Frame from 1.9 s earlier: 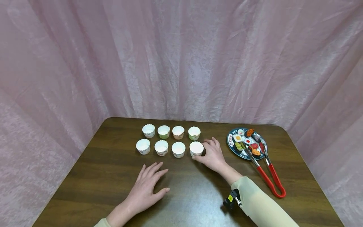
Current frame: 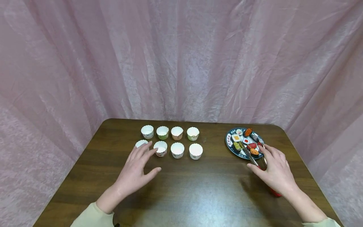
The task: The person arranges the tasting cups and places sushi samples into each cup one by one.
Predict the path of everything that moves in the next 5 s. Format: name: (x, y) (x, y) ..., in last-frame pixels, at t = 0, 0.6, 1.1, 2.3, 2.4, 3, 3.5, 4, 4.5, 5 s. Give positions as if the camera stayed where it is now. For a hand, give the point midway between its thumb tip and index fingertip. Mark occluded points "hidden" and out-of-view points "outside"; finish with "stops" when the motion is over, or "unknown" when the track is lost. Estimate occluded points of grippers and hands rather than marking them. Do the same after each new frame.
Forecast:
red-handled metal tongs: (259, 159) (259, 159) (261, 163) (260, 163) (260, 163) (266, 159) (280, 154) (283, 159) stops
left hand: (157, 157) (141, 128) (145, 129) stops
right hand: (250, 155) (265, 167) (262, 170) (262, 174) (262, 174) (269, 167) (283, 160) (292, 163) (292, 165) (286, 165)

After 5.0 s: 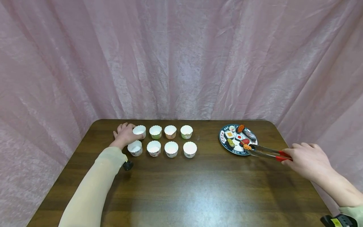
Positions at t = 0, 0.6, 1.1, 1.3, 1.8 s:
red-handled metal tongs: (275, 154) (274, 152) (267, 136) (254, 129) (211, 121)
orange-topped sushi piece: (247, 148) (247, 146) (238, 131) (225, 125) (185, 120)
right hand: (279, 159) (280, 156) (272, 139) (259, 131) (215, 120)

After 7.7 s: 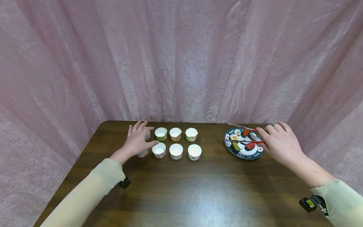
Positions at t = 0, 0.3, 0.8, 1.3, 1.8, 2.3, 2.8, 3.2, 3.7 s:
red-handled metal tongs: (254, 136) (262, 141) (267, 152) (262, 157) (262, 158) (263, 158) (265, 158) (265, 157) (260, 143)
green-topped sushi piece: (236, 147) (236, 147) (236, 147) (236, 147) (237, 146) (237, 146) (237, 146) (236, 146) (229, 134)
right hand: (256, 136) (265, 144) (271, 156) (266, 162) (263, 163) (265, 162) (267, 163) (269, 159) (263, 144)

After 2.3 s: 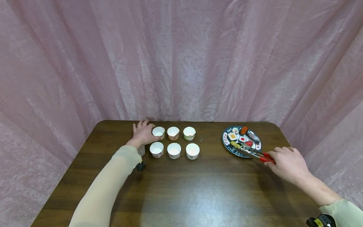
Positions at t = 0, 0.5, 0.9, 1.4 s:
red-handled metal tongs: (261, 156) (263, 157) (263, 155) (258, 141)
green-topped sushi piece: (235, 145) (235, 145) (234, 145) (227, 133)
right hand: (263, 160) (265, 161) (267, 158) (261, 143)

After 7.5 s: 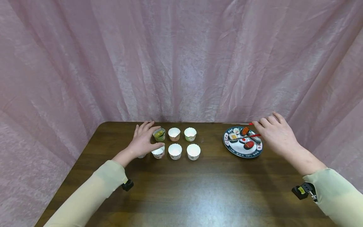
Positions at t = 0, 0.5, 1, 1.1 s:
left hand: (161, 135) (166, 136) (169, 133) (169, 132)

